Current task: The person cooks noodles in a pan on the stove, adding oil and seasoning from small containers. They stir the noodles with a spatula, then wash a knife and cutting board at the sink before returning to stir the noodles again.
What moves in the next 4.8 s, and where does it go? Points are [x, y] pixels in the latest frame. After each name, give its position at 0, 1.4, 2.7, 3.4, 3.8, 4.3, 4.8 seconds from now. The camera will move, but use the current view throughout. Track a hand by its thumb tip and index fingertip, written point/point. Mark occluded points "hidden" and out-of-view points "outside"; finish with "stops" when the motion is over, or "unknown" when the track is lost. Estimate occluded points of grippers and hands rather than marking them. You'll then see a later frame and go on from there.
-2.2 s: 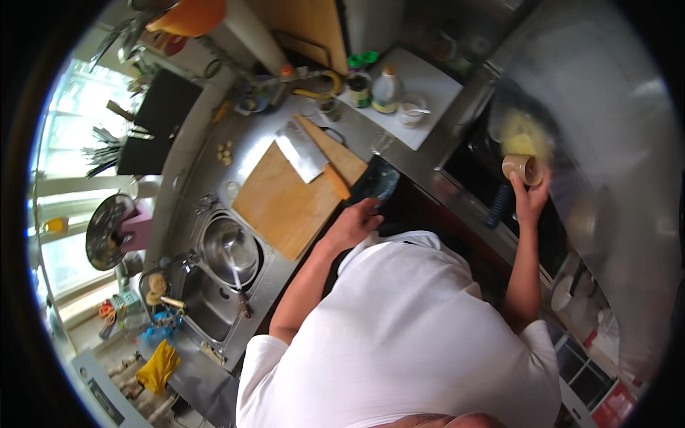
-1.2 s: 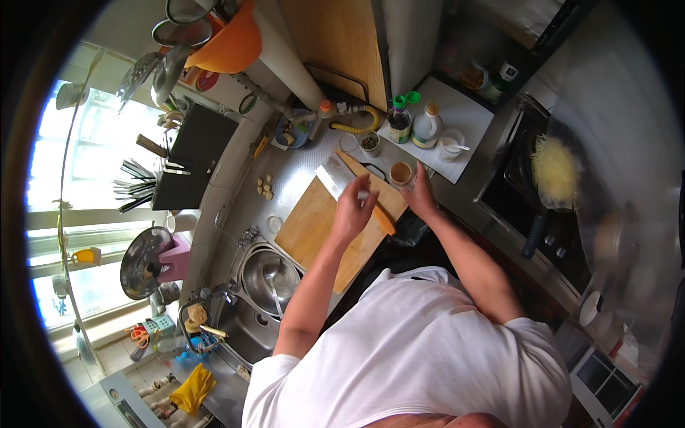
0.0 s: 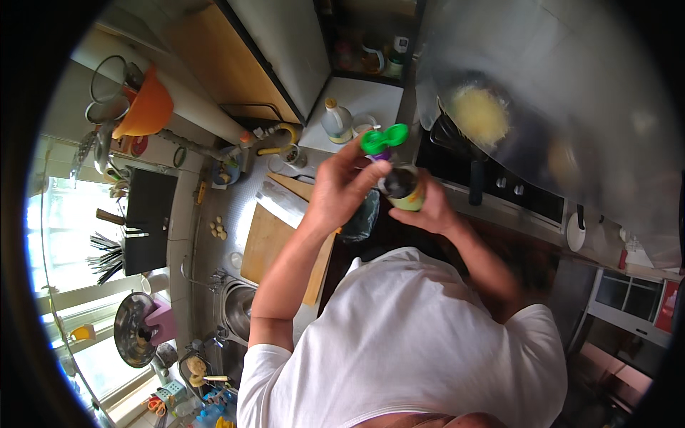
dark sauce bottle with green cap: [400, 182] [513, 140] [517, 154] [452, 184] [330, 225] [295, 267] [303, 248]
clear vinegar jug with yellow label: [336, 122] [336, 122] [336, 122] [336, 122] [336, 122] [332, 125] [409, 151]
left hand: [389, 167]/[376, 137] [386, 219]/[379, 202] [387, 225]/[383, 207] [427, 223]/[417, 175] [344, 233]/[318, 213] [311, 268]/[288, 256] [323, 253]/[305, 238]
right hand: [395, 211]/[404, 174] [509, 157]/[518, 147] [507, 171]/[513, 164] [429, 203]/[436, 170] [339, 195]/[335, 179] [336, 119]/[342, 120] [430, 132]/[433, 134]

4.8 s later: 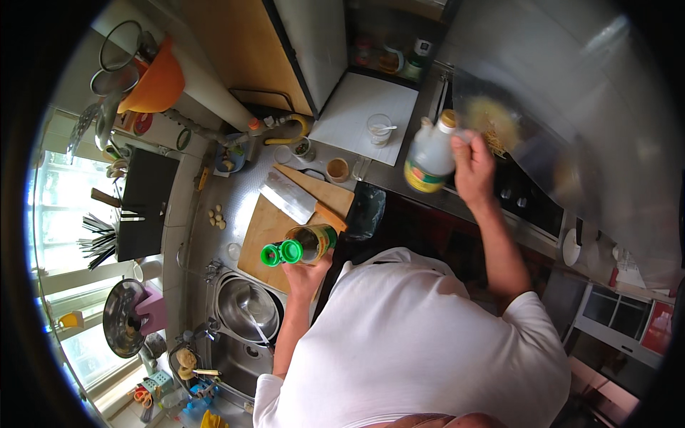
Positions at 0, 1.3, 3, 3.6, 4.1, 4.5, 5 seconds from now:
dark sauce bottle with green cap: [309, 243] [349, 245] [325, 239] [329, 224] [332, 201] [342, 190] [381, 13]
clear vinegar jug with yellow label: [431, 155] [516, 137] [428, 107] [379, 97] [385, 93] stops
left hand: [331, 250]/[314, 234] [366, 252]/[350, 237] [344, 251]/[327, 231] [350, 238]/[325, 213] [354, 220]/[335, 196] [362, 210]/[349, 183] [391, 44]/[371, 19]
right hand: [454, 139]/[455, 141] [514, 105]/[517, 109] [440, 91]/[443, 95] [388, 97]/[390, 84] [318, 214]/[324, 183] [331, 203]/[343, 168] [422, 149]/[421, 140]

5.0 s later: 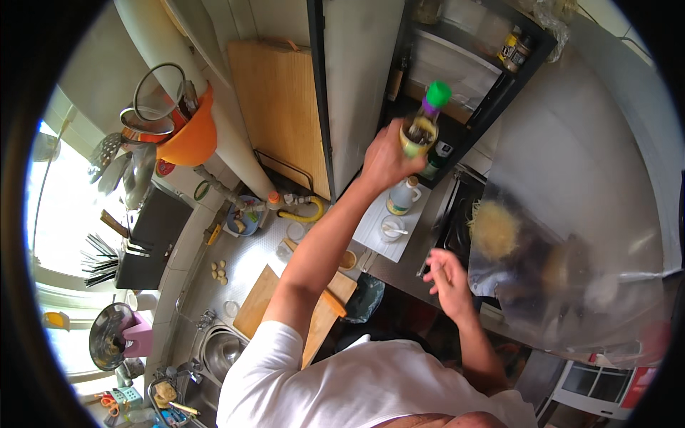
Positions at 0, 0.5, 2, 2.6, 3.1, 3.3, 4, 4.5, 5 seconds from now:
dark sauce bottle with green cap: [421, 128] [426, 81] [421, 92] stops
clear vinegar jug with yellow label: [402, 196] [402, 196] [451, 110] [465, 107] [460, 119] stops
left hand: [421, 157]/[407, 126] [429, 107]/[409, 83] [319, 316]/[313, 308] [322, 315]/[317, 306] [258, 331]/[246, 319] [231, 354]/[218, 345] [338, 370]/[331, 357] [313, 395]/[301, 393] [264, 401]/[262, 403]
right hand: [430, 266]/[430, 254] [434, 288]/[435, 279] [462, 99]/[457, 113] [448, 131]/[461, 124] [388, 310]/[386, 303] [370, 322]/[367, 313] [496, 282]/[496, 292] [493, 278]/[497, 277] [472, 320]/[477, 316]

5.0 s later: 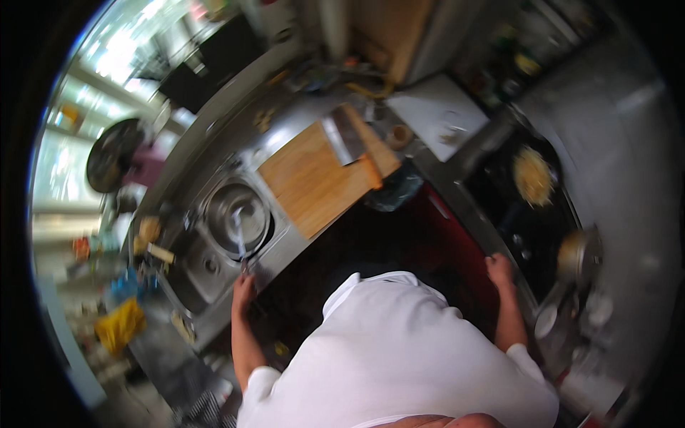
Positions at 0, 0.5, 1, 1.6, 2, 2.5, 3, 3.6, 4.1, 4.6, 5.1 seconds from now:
metal spatula with dark handle: [241, 241] [300, 189] [544, 216] [539, 209] [534, 208] [545, 202] [561, 191] [555, 183] [550, 204] [541, 199] [540, 208]
left hand: [251, 275]/[247, 278] [320, 272]/[316, 271] [501, 269]/[504, 244] [512, 224]/[502, 225] [510, 230]/[502, 222] [509, 230]/[501, 221] [507, 229]/[500, 226] [504, 223]/[499, 221] [505, 229]/[500, 222] [507, 228]/[495, 214] [507, 232]/[497, 216]
right hand: [489, 257]/[493, 258] [410, 258]/[409, 246] [529, 245]/[530, 239] [534, 221]/[532, 222] [534, 223]/[534, 222] [549, 232]/[546, 236] [576, 200]/[574, 199] [561, 204]/[561, 208] [551, 228]/[550, 228] [550, 225]/[551, 224] [550, 234]/[547, 236]

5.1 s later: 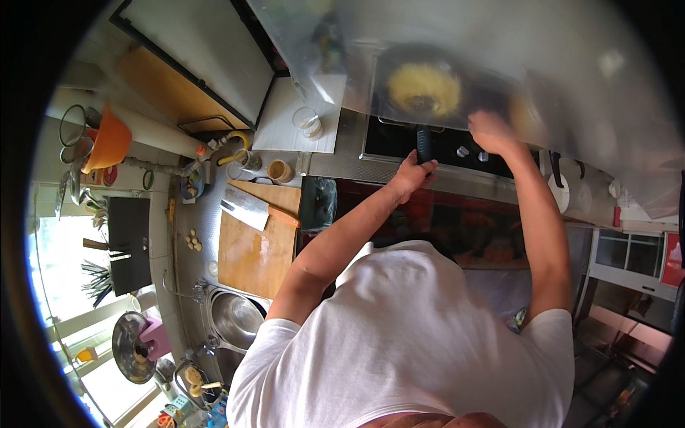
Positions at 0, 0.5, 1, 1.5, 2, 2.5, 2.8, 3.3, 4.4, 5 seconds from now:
metal spatula with dark handle: [446, 112] [450, 106] [478, 78] [455, 63] [456, 99] [460, 113] [458, 113] [447, 97] [461, 71] [451, 80]
pile of yellow noodles: [424, 88] [421, 86] [420, 84] [416, 88] [419, 101] [419, 93] [416, 86] [417, 85] [416, 89] [424, 99]
right hand: [478, 128]/[479, 130] [478, 124]/[476, 117] [495, 73]/[500, 75] [472, 59]/[480, 63] [490, 115]/[489, 105] [490, 131]/[489, 119] [481, 130]/[478, 117] [463, 112]/[460, 102] [484, 65]/[490, 69] [475, 77]/[471, 72]

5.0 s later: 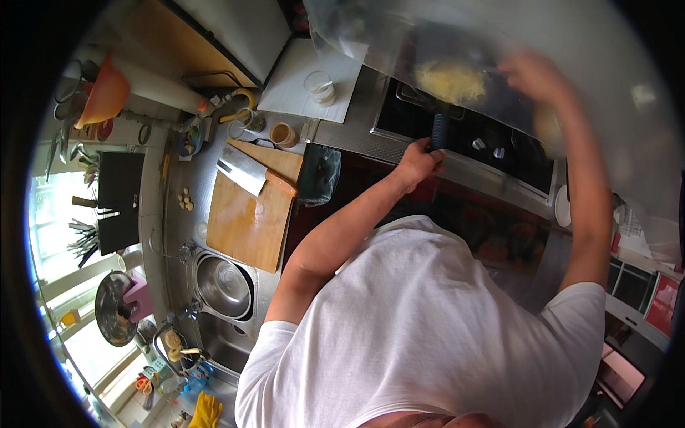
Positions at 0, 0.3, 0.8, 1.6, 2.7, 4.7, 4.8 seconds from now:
metal spatula with dark handle: [484, 70] [496, 102] [478, 102] [499, 113] [498, 64] [469, 69] [483, 84]
pile of yellow noodles: [451, 82] [453, 81] [448, 67] [451, 70] [441, 69] [451, 73] [455, 71]
left hand: [444, 150]/[440, 147] [446, 152]/[442, 149] [445, 155]/[441, 150] [449, 147]/[430, 137] stops
right hand: [509, 72]/[506, 66] [520, 124]/[516, 111] [503, 124]/[504, 115] [523, 132]/[519, 120] [525, 65]/[531, 73] [505, 80]/[501, 73] [522, 109]/[518, 100]

